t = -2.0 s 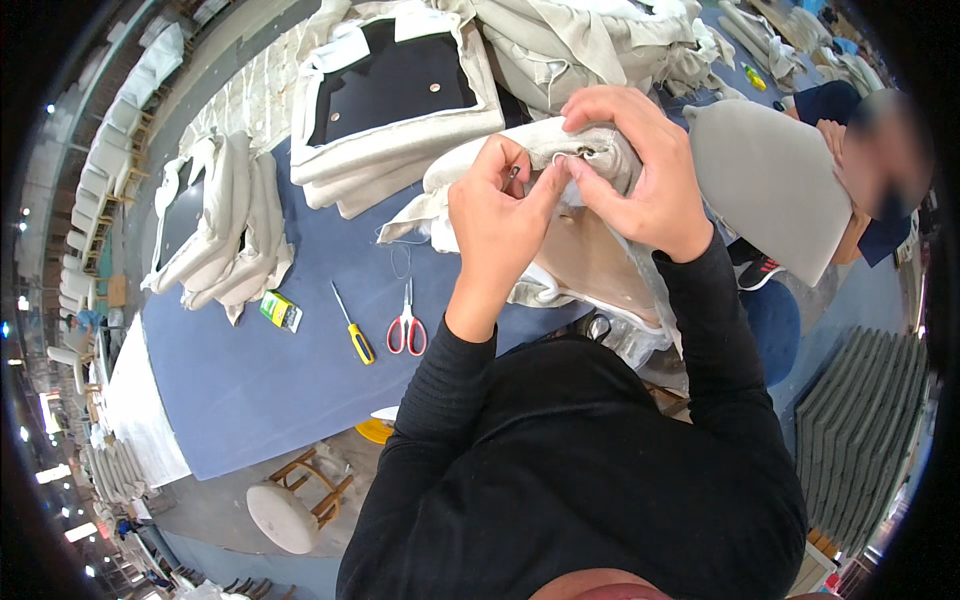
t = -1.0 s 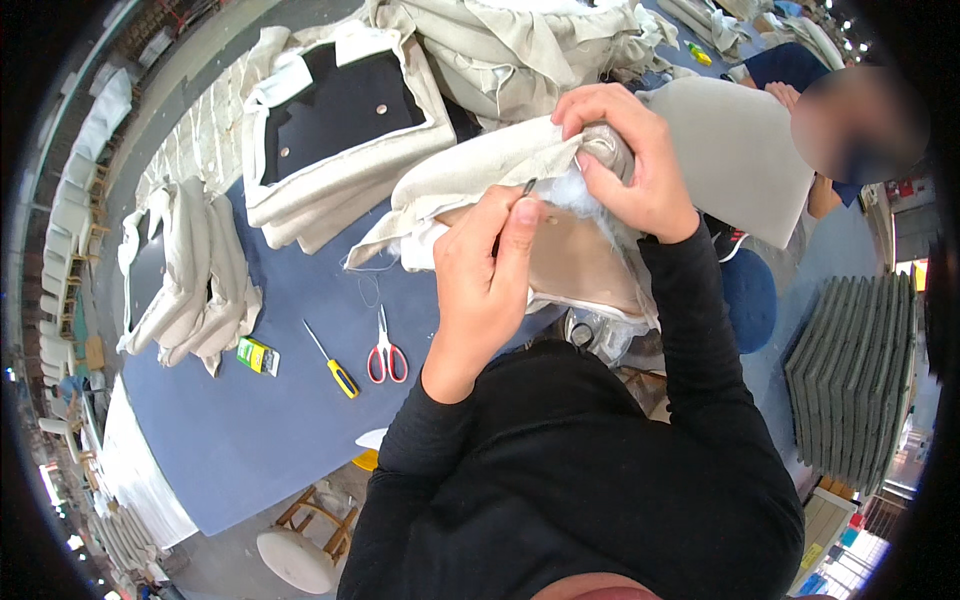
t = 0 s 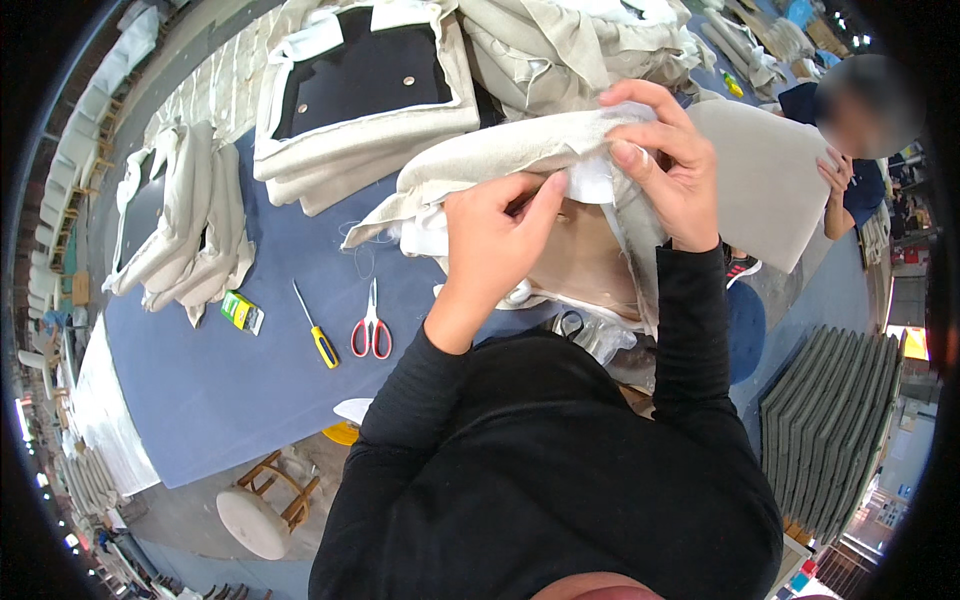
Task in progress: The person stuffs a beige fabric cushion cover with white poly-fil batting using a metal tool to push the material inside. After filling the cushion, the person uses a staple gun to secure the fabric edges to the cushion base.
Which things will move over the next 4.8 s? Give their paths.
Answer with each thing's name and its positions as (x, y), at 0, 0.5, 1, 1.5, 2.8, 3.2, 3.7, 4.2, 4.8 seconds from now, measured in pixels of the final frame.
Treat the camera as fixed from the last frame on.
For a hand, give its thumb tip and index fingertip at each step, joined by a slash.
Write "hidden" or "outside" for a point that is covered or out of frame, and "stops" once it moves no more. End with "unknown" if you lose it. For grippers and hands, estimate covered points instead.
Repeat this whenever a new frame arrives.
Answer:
beige fabric-covered cushion: (555, 202) (561, 188) (558, 216) (569, 242) (549, 284) (550, 291) (551, 280) (588, 274) (588, 312)
thin metal stuffing tool: (522, 204) (533, 225) hidden hidden hidden hidden hidden (476, 338) (636, 119)
left hand: (550, 180)/(548, 190) (568, 202)/(558, 200) (536, 256)/(535, 253) (511, 300)/(508, 290) (496, 352)/(502, 335) (528, 358)/(532, 339) (514, 349)/(522, 329) (475, 341)/(471, 322) (672, 156)/(648, 136)
right hand: (616, 148)/(604, 139) (618, 124)/(603, 97) (616, 284)/(581, 169) (609, 317)/(586, 199) (586, 341)/(570, 244) (592, 353)/(572, 256) (596, 339)/(574, 242) (596, 342)/(596, 237) (748, 115)/(712, 99)

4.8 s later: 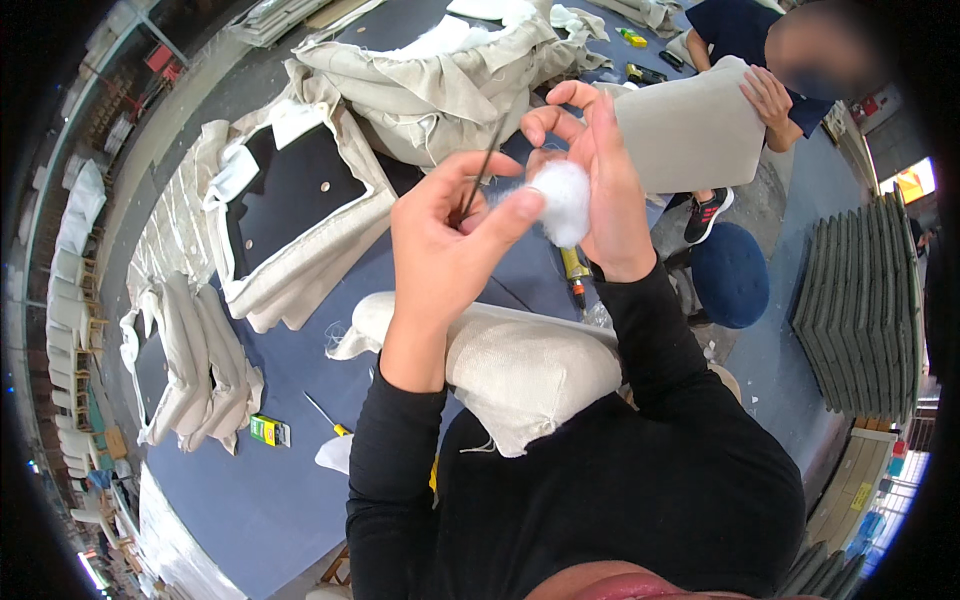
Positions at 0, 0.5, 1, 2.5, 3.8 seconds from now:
beige fabric-covered cushion: (510, 367) (510, 367) (510, 367) (517, 270) (501, 265)
thin metal stuffing tool: (483, 168) (472, 142) (462, 120) (537, 245) (503, 270)
white poly-fil wad: (559, 202) (521, 166) (596, 282) (610, 181) (609, 199)
small white poly-fil tuft: hidden (400, 164) (494, 144) hidden (539, 264)
left hand: (528, 186)/(506, 174) (364, 155)/(376, 162) (486, 130)/(482, 127) (519, 277)/(516, 267) (498, 282)/(492, 271)
right hand: (590, 98)/(552, 100) (509, 149)/(497, 170) (605, 301)/(565, 285) (574, 180)/(572, 181) (570, 224)/(552, 180)

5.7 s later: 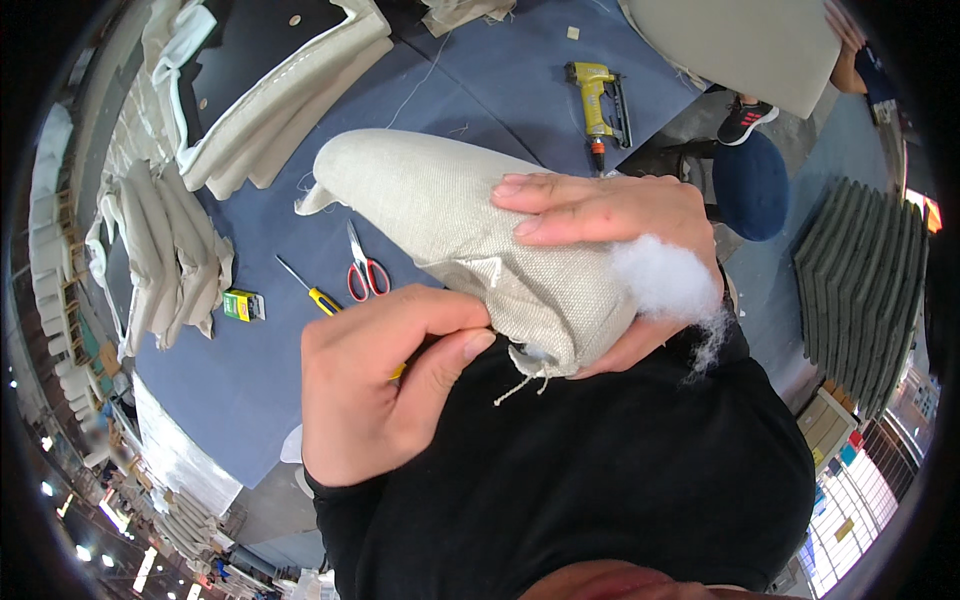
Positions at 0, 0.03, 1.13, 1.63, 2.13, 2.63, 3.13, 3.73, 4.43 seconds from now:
beige fabric-covered cushion: (480, 232) (482, 231) (476, 217) (436, 245) (465, 215) (501, 233) (399, 335) (380, 426) (380, 426)
thin metal stuffing tool: hidden hidden (470, 295) (421, 250) (372, 207) (484, 224) (407, 223) (309, 228) hidden
white poly-fil wad: (665, 280) (667, 281) (657, 213) (568, 219) (582, 121) (634, 184) (672, 25) (401, 20) (404, 59)
small white poly-fil tuft: (534, 352) (535, 352) (516, 310) hidden hidden hidden hidden hidden hidden
left hand: (481, 332)/(475, 319) (480, 334)/(475, 320) (461, 302)/(448, 296) (339, 340)/(338, 313) (471, 308)/(365, 196) (523, 319)/(464, 203) (557, 255)/(452, 145) (354, 224)/(216, 155) (362, 188)/(338, 192)
right hand: (571, 348)/(531, 225) (570, 347)/(530, 226) (560, 309)/(486, 181) (516, 315)/(421, 161) (515, 266)/(461, 69) (546, 289)/(504, 121) (635, 88)/outside (396, 49)/(387, 30) (432, 40)/(421, 29)

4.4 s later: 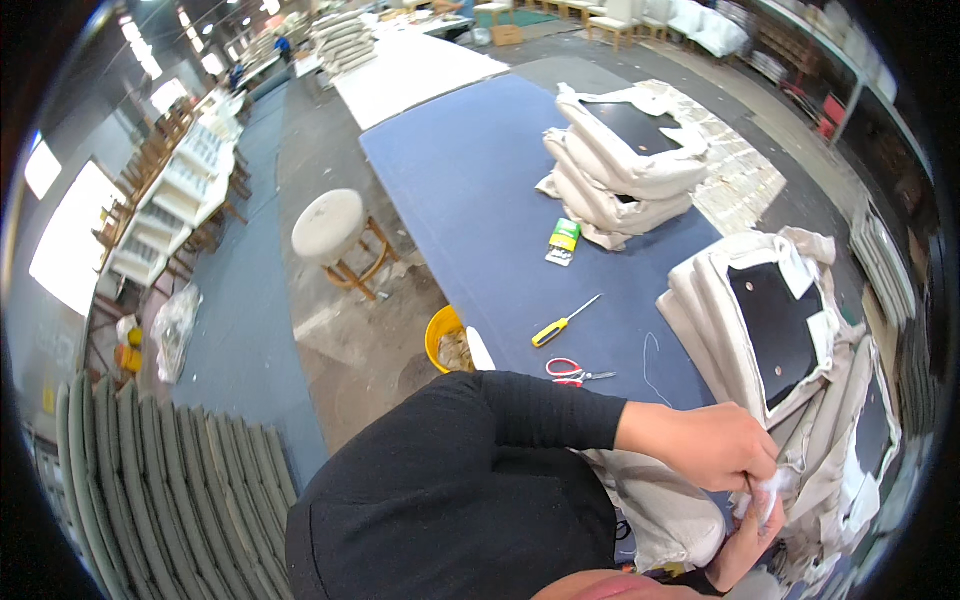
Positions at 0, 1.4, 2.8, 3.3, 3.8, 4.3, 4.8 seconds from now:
beige fabric-covered cushion: (660, 498) (670, 539) (725, 538) (727, 548) (724, 536) (751, 523) (751, 522)
thin metal stuffing tool: hidden (618, 491) hidden hidden (767, 483) (764, 481) (720, 538)
white poly-fil wad: (766, 495) hidden hidden (733, 568) (724, 595) (750, 585) (773, 574)
small white poly-fil tuft: hidden (649, 501) (759, 421) (776, 475) (778, 502) (771, 500) (737, 547)
left hand: (743, 491)/(744, 478) (649, 498)/(637, 489) (763, 410)/(743, 418) (774, 468)/(755, 472) (774, 498)/(759, 490) (761, 484)/(780, 482) (735, 535)/(748, 527)

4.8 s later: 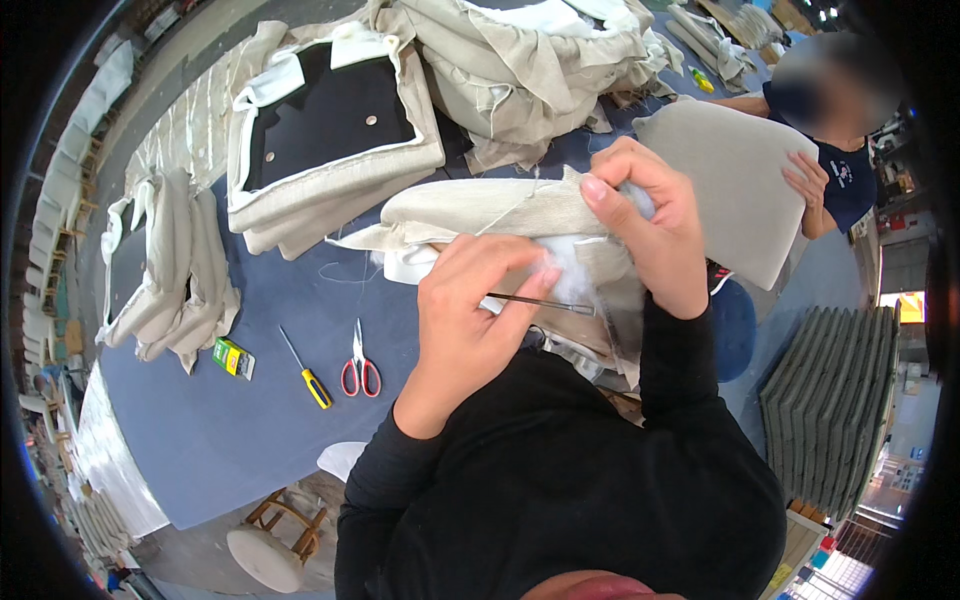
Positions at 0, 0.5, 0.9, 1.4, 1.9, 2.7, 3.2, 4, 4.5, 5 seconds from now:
beige fabric-covered cushion: (525, 247) (519, 260) (512, 260) (519, 260) (518, 273) (513, 300) (508, 315) (490, 319) (484, 322) (483, 328)
thin metal stuffing tool: (537, 301) (516, 253) (538, 272) (530, 273) (522, 318) hidden hidden hidden hidden hidden
white poly-fil wad: (636, 201) (647, 226) (647, 230) (626, 206) (638, 253) (638, 307) (625, 326) (609, 325) (601, 332) (601, 336)
small white poly-fil tuft: (562, 270) (570, 265) (575, 271) (567, 278) (557, 316) hidden hidden hidden hidden hidden
left hand: (541, 269)/(534, 251) (501, 286)/(489, 261) (510, 292)/(511, 276) (525, 283)/(523, 276) (497, 336)/(493, 330) (478, 377)/(475, 367) (471, 391)/(474, 380) (469, 401)/(471, 391) (470, 411)/(463, 399) (480, 408)/(474, 400)
right hand: (582, 191)/(596, 199) (585, 228)/(594, 216) (587, 231)/(594, 220) (579, 254)/(584, 236) (589, 343)/(584, 237) (589, 394)/(590, 287) (567, 408)/(574, 317) (553, 414)/(583, 323) (559, 437)/(586, 296) (555, 424)/(566, 351)

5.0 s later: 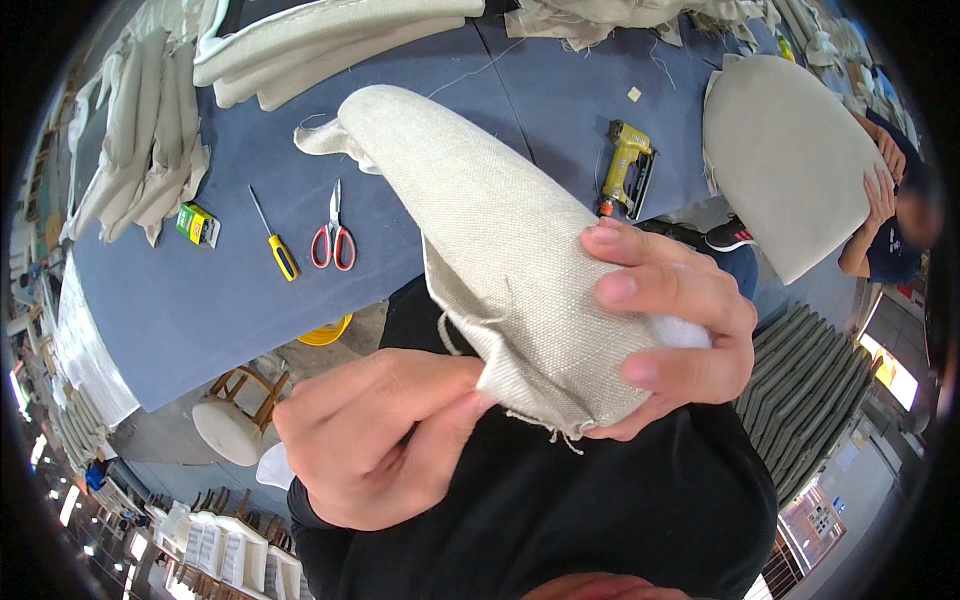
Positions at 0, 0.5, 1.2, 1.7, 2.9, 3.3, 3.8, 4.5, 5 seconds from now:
beige fabric-covered cushion: (510, 262) (509, 264) (511, 267) (525, 317) (577, 276) stops
thin metal stuffing tool: hidden hidden hidden hidden (569, 57) (476, 45) (490, 65) (602, 21) outside
white poly-fil wad: (679, 331) (688, 325) (682, 342) (668, 344) (641, 95) (704, 93) (664, 86) (656, 84) (661, 20)
small white poly-fil tuft: hidden hidden hidden hidden hidden (528, 76) (526, 70) (540, 103) (409, 58)
left hand: (481, 380)/(477, 376) (484, 386)/(487, 372) (494, 386)/(490, 378) (354, 262)/(347, 250) (589, 90)/(545, 105) (500, 79)/(491, 74) (523, 98)/(501, 76) (533, 108)/(506, 114) (405, 48)/(363, 10)
right hand: (576, 416)/(635, 349) (574, 402)/(640, 347) (559, 419)/(705, 295) (597, 408)/(654, 339) (635, 83)/(623, 59) (707, 90)/(694, 27) (546, 101)/(551, 46) (545, 46)/(510, 26) outside

